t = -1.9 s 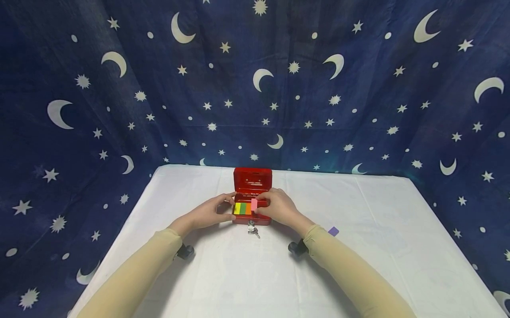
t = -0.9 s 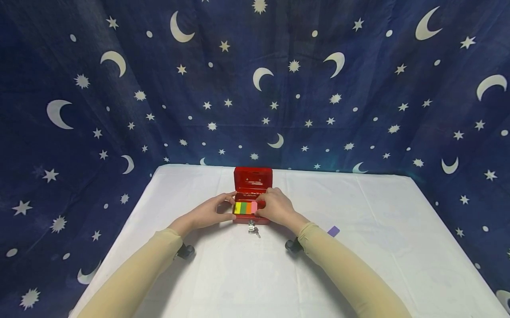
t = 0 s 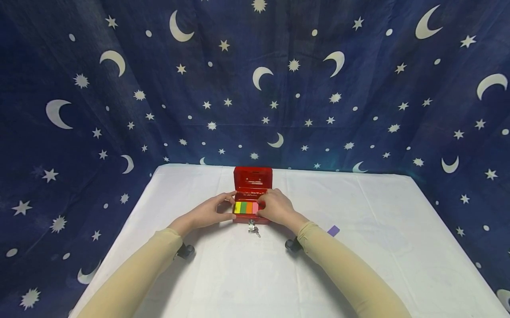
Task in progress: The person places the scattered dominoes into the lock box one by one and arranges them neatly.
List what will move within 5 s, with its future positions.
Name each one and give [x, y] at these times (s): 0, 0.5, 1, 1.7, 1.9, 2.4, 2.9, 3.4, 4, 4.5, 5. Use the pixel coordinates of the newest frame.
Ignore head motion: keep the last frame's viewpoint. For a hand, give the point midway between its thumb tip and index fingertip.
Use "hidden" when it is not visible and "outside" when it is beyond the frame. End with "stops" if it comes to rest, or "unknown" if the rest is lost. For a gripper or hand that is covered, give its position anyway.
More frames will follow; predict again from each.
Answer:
right hand: [258, 211] [259, 211] [259, 211] [258, 211] [258, 211] [258, 211] [258, 209] [271, 203] [299, 204] [313, 214] [319, 222]

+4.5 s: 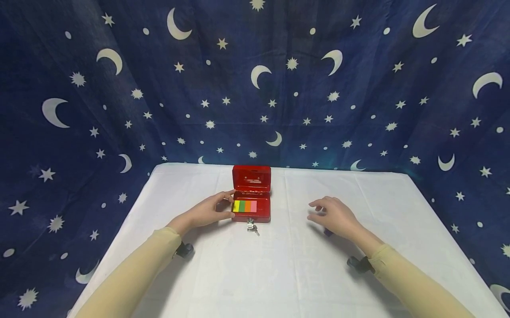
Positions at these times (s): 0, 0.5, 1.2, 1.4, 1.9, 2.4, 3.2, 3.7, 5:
right hand: [311, 213] [317, 220] [325, 224] [329, 225] [333, 231] stops

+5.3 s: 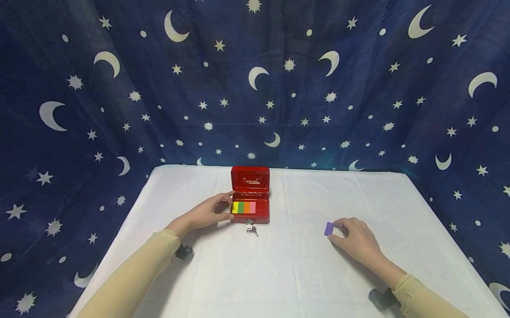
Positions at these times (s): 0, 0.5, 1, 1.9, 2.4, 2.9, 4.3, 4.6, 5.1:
purple domino: [329, 229] [324, 224] [318, 218] [304, 209] [296, 207] [287, 204] [269, 201] [267, 201] [264, 200]
right hand: [335, 233] [330, 227] [324, 220] [310, 212] [301, 209] [292, 206] [273, 204] [271, 203] [267, 202]

